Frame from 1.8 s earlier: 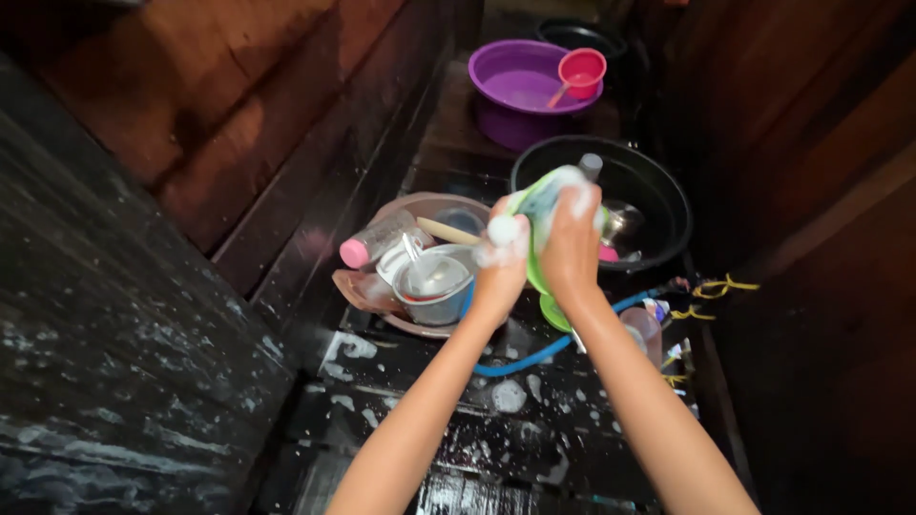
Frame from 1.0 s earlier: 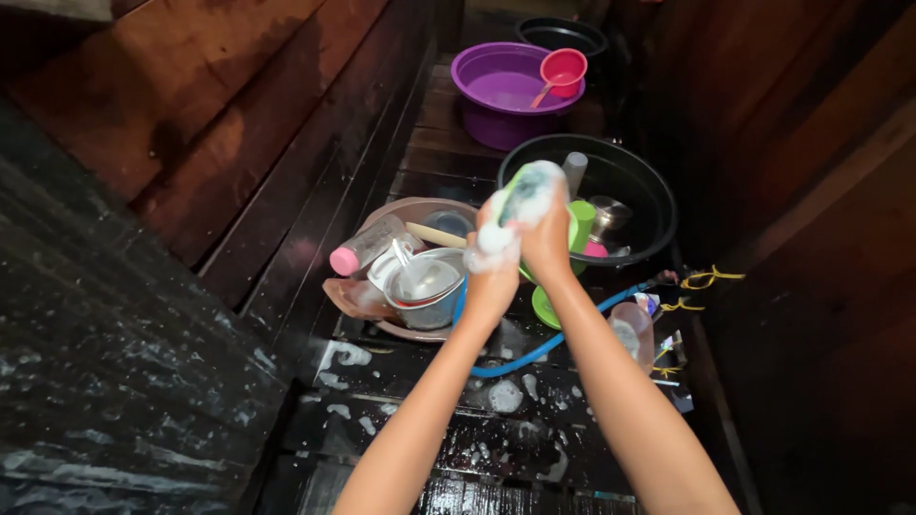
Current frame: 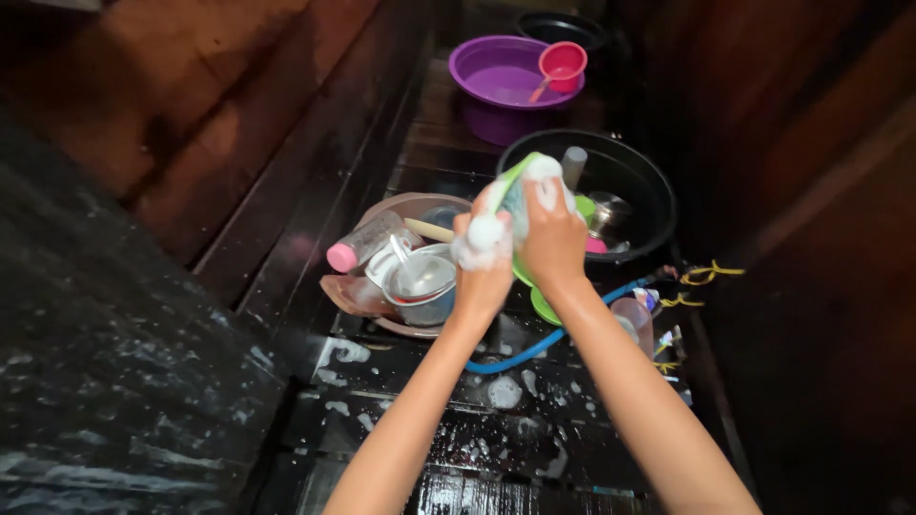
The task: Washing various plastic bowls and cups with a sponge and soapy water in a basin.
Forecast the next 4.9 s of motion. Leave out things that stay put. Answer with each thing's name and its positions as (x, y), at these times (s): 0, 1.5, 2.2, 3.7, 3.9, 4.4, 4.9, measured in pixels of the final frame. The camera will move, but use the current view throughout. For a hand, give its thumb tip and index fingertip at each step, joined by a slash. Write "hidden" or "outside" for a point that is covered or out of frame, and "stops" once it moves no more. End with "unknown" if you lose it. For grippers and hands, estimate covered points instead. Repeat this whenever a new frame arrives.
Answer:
green square plastic bowl: (517, 197) (502, 181) (520, 200) (510, 197) (537, 201) (509, 197) (507, 196)
blue-green soapy sponge: (524, 202) (480, 198) (534, 194) (494, 242) (504, 192) (493, 245) (518, 209)
left hand: (507, 216)/(498, 186) (459, 194)/(462, 170) (519, 250)/(496, 185) (469, 201)/(469, 178) (496, 210)/(495, 183) (465, 199)/(472, 181) (485, 209)/(475, 179)
right hand: (516, 219)/(526, 177) (483, 227)/(463, 194) (524, 200)/(543, 168) (491, 257)/(477, 228) (500, 202)/(513, 172) (497, 260)/(481, 227) (521, 231)/(513, 202)

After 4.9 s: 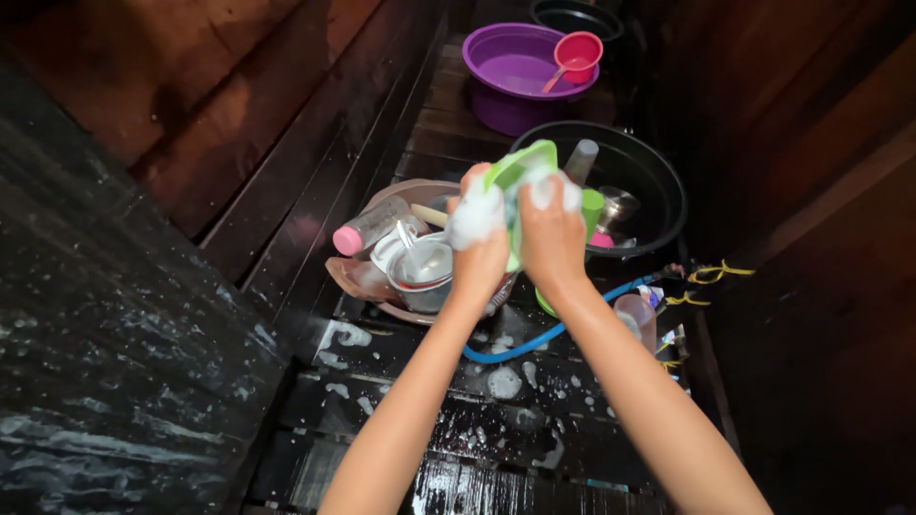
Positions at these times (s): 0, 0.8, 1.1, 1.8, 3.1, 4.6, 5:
green square plastic bowl: (520, 183) (518, 193) (518, 184) (501, 189) (543, 207) (516, 201) (533, 185)
blue-green soapy sponge: (530, 197) (533, 168) (525, 196) (597, 180) (567, 168) (566, 193) (594, 173)
left hand: (497, 196)/(487, 165) (507, 197)/(504, 171) (495, 197)/(491, 174) (475, 220)/(481, 198) (537, 230)/(545, 212) (463, 175)/(480, 181) (550, 205)/(508, 174)
right hand: (531, 220)/(525, 190) (521, 192)/(543, 151) (519, 208)/(532, 191) (618, 156)/(603, 147) (564, 168)/(581, 143) (566, 174)/(553, 162) (594, 158)/(590, 151)

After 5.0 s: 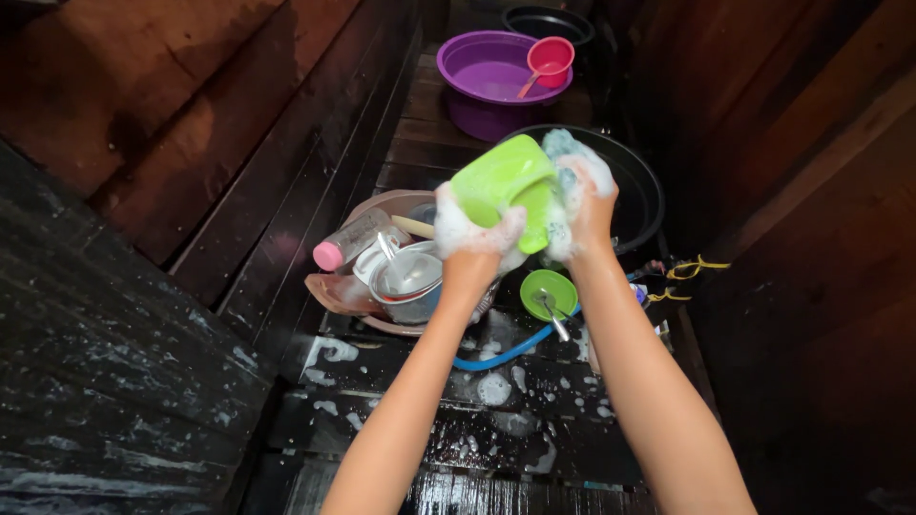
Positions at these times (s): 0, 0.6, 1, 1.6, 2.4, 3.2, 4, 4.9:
green square plastic bowl: (505, 190) (469, 177) (494, 204) (503, 205) (514, 230) (562, 299) (573, 289) (513, 254)
blue-green soapy sponge: (565, 175) (461, 198) (519, 170) (552, 170) (563, 222) (597, 275) (607, 311) (607, 311)
left hand: (522, 208)/(480, 181) (458, 197)/(490, 187) (486, 216)/(515, 208) (502, 214)/(494, 194) (503, 229)/(499, 216) (553, 296)/(549, 287) (561, 288)/(559, 279) (498, 254)/(504, 248)
right hand: (564, 160)/(560, 153) (464, 230)/(472, 191) (529, 187)/(545, 161) (554, 174)/(558, 155) (563, 232)/(560, 228) (586, 302)/(597, 291) (597, 281)/(597, 270) (551, 255)/(545, 248)

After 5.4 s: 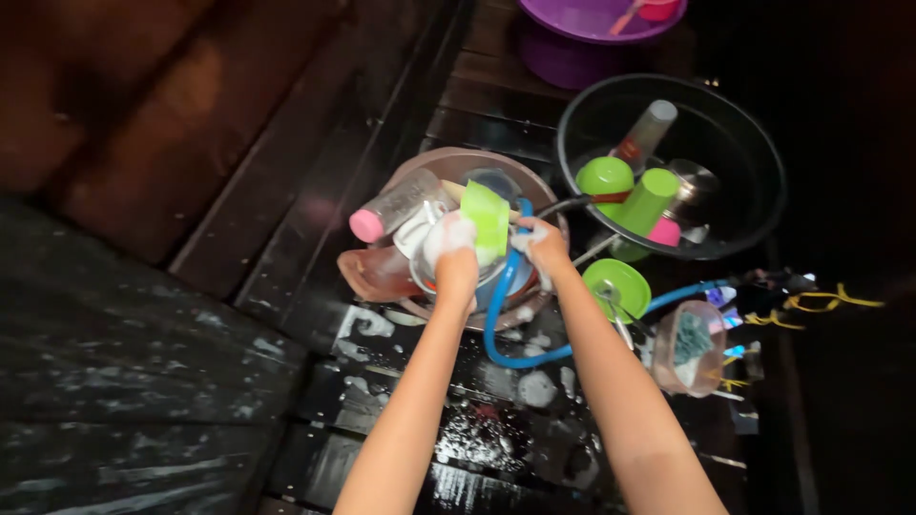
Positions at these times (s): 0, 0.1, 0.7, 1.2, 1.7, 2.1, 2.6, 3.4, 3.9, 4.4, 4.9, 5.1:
green square plastic bowl: (485, 220) (474, 222) (466, 218) (459, 222) (444, 227) (470, 214) (480, 217) (485, 206) (462, 216) (473, 218) (467, 206) (475, 201)
blue water hose: (495, 351) (494, 348) (526, 317) (572, 451) outside (588, 495) (572, 408) (497, 374) (521, 390) (564, 441) (567, 451) (568, 451)
left hand: (466, 224)/(472, 211) (456, 227)/(458, 214) (450, 231)/(444, 212) (440, 227)/(437, 208) (422, 229)/(424, 214) (454, 222)/(460, 214) (456, 228)/(462, 222) (478, 237)/(434, 190) (442, 226)/(446, 220) (465, 229)/(437, 198) (463, 228)/(431, 194) (448, 210)/(430, 194)
right hand: (513, 239)/(518, 223) (513, 242)/(521, 216) (569, 156)/(562, 165) (550, 142)/(546, 147) (509, 210)/(512, 223) (511, 235)/(505, 241) (523, 223)/(531, 235) (522, 215)/(520, 218) (529, 201)/(525, 215) (514, 221)/(512, 236) (486, 249)/(501, 270) (487, 250)/(497, 269)

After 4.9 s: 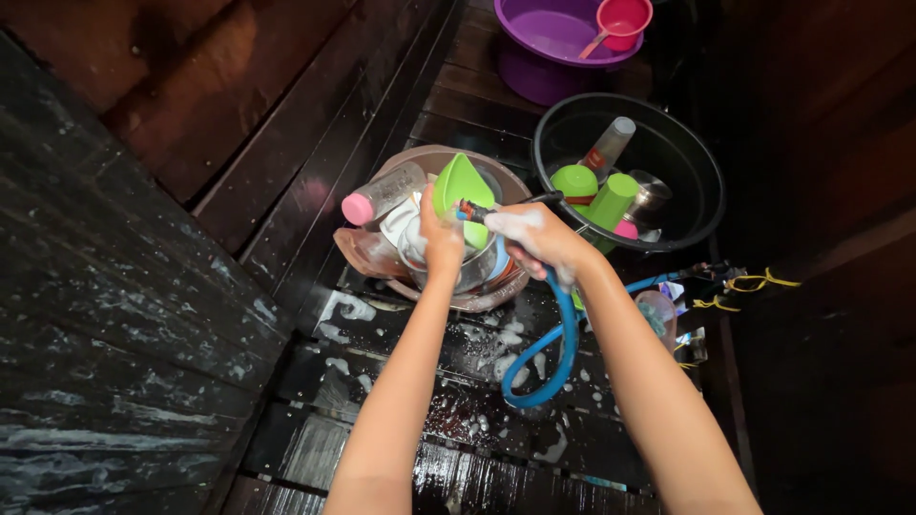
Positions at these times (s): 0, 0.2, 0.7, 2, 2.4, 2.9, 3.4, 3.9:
green square plastic bowl: (464, 195) (472, 189) (469, 193) (479, 215) (470, 201) (452, 192) (492, 171) (517, 175)
blue water hose: (568, 343) (570, 344) (559, 335) (563, 331) (572, 334) (569, 330) (537, 332) (522, 330)
left hand: (459, 214)/(432, 182) (449, 194)/(432, 182) (480, 210)/(451, 178) (446, 213)/(454, 209) (437, 212)/(445, 210) (441, 216)/(430, 213) (474, 203)/(451, 166) (482, 205)/(472, 151)
right hand: (488, 219)/(499, 241) (489, 221)/(495, 240) (512, 196)/(507, 205) (510, 209)/(505, 198) (513, 210)/(506, 201) (530, 200)/(526, 191) (515, 217)/(517, 220) (505, 213)/(501, 218)

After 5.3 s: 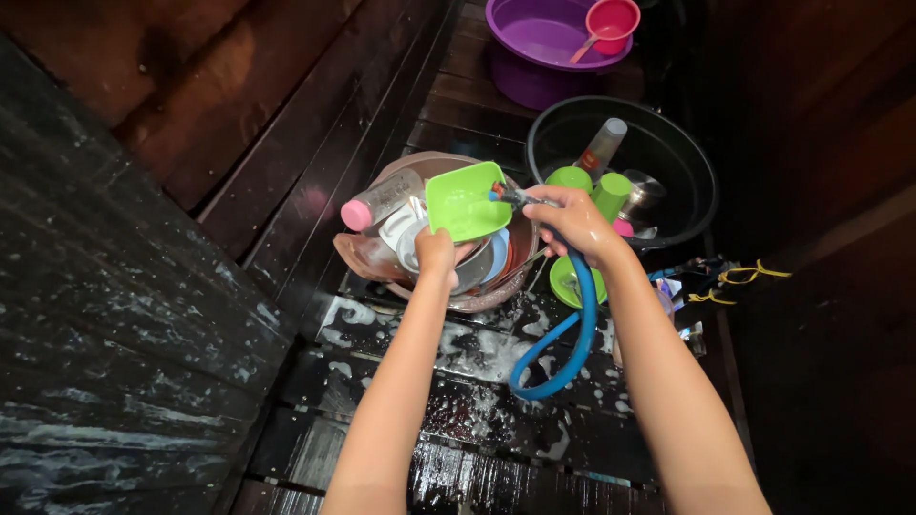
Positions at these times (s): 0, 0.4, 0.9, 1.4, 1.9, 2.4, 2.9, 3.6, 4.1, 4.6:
green square plastic bowl: (468, 202) (456, 198) (471, 206) (470, 204) (448, 175) (452, 179) (469, 183) (475, 191) (482, 210) (503, 212)
blue water hose: (587, 329) (584, 335) (583, 327) (588, 327) (593, 332) (597, 335) (585, 324) (592, 336) (609, 347) (627, 362)
left hand: (447, 224)/(455, 214) (446, 231)/(434, 209) (471, 228)/(478, 228) (458, 229)/(462, 217) (474, 217)/(471, 201) (466, 204)/(464, 198) (467, 204)/(470, 199) (452, 204)/(462, 200) (465, 213)/(465, 203) (480, 212)/(488, 199)
right hand: (528, 209)/(516, 201) (513, 221)/(503, 218) (530, 203)/(520, 192) (530, 206)/(518, 195) (533, 213)/(522, 202) (520, 236)/(504, 227) (528, 205)/(520, 194) (548, 200)/(540, 188) (568, 208)/(561, 190) (589, 214)/(578, 202)

